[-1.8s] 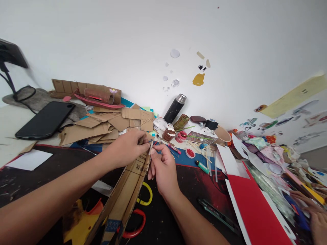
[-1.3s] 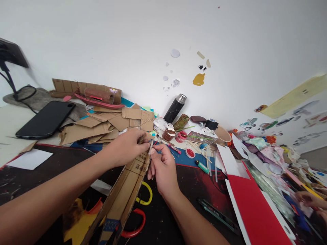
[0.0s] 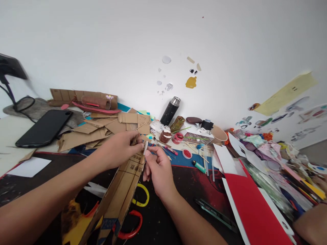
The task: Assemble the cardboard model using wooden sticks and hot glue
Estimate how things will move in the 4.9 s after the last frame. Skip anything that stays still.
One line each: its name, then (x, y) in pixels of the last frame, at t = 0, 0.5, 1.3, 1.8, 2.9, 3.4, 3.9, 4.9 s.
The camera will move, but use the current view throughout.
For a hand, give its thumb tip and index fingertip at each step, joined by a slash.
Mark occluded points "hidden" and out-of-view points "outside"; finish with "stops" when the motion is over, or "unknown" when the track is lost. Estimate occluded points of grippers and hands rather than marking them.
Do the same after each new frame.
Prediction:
long cardboard boat hull: (119, 193) (120, 193) (120, 193) (120, 193) (121, 193) (123, 192) (125, 192) (126, 192)
left hand: (143, 145)/(139, 147) (144, 145)/(139, 149) (143, 147)/(138, 149) (144, 147)/(139, 149) (148, 146)/(141, 151) stops
right hand: (144, 149)/(145, 153) (144, 150)/(147, 153) (144, 150)/(148, 153) (144, 150)/(148, 153) (146, 150)/(150, 153) stops

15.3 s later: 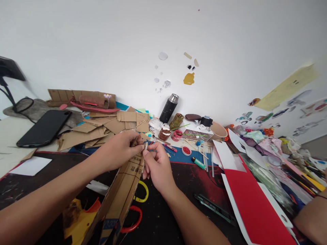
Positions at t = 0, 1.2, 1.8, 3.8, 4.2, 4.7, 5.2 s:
long cardboard boat hull: (121, 191) (124, 193) (126, 193) (104, 182) (112, 178) (117, 175) (117, 175)
left hand: (144, 146)/(139, 149) (142, 139)/(133, 146) (138, 139)/(144, 141) (138, 128)/(144, 133) (136, 124)/(140, 130) (141, 138)/(132, 143) (142, 139)/(130, 144)
right hand: (142, 148)/(148, 151) (138, 151)/(143, 153) (140, 151)/(144, 152) (131, 155)/(128, 158) (136, 150)/(136, 156) (143, 145)/(141, 152) (150, 142)/(145, 151)

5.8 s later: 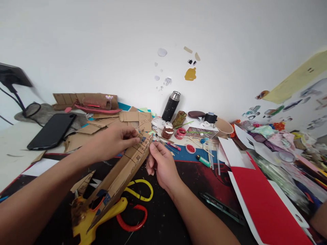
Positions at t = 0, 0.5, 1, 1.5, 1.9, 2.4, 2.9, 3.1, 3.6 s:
long cardboard boat hull: (119, 177) (115, 179) (113, 178) (113, 177) (113, 176) (102, 145) (102, 147) (101, 144) hidden
yellow hot glue gun: (95, 220) (95, 220) (95, 220) (95, 220) (95, 220) (95, 220) (92, 221) (91, 215) (139, 152)
left hand: (142, 139)/(133, 144) (141, 141)/(134, 147) (140, 142)/(132, 148) (140, 142)/(134, 150) (139, 140)/(133, 148) (115, 113)/(115, 116) (117, 113)/(115, 118) (114, 110)/(113, 114) unknown
right hand: (150, 143)/(149, 150) (150, 143)/(150, 150) (148, 144)/(149, 149) (147, 144)/(150, 149) (147, 144)/(148, 149) (96, 217)/(103, 199) (95, 232)/(96, 210) (95, 226)/(95, 208) (138, 152)/(139, 160)

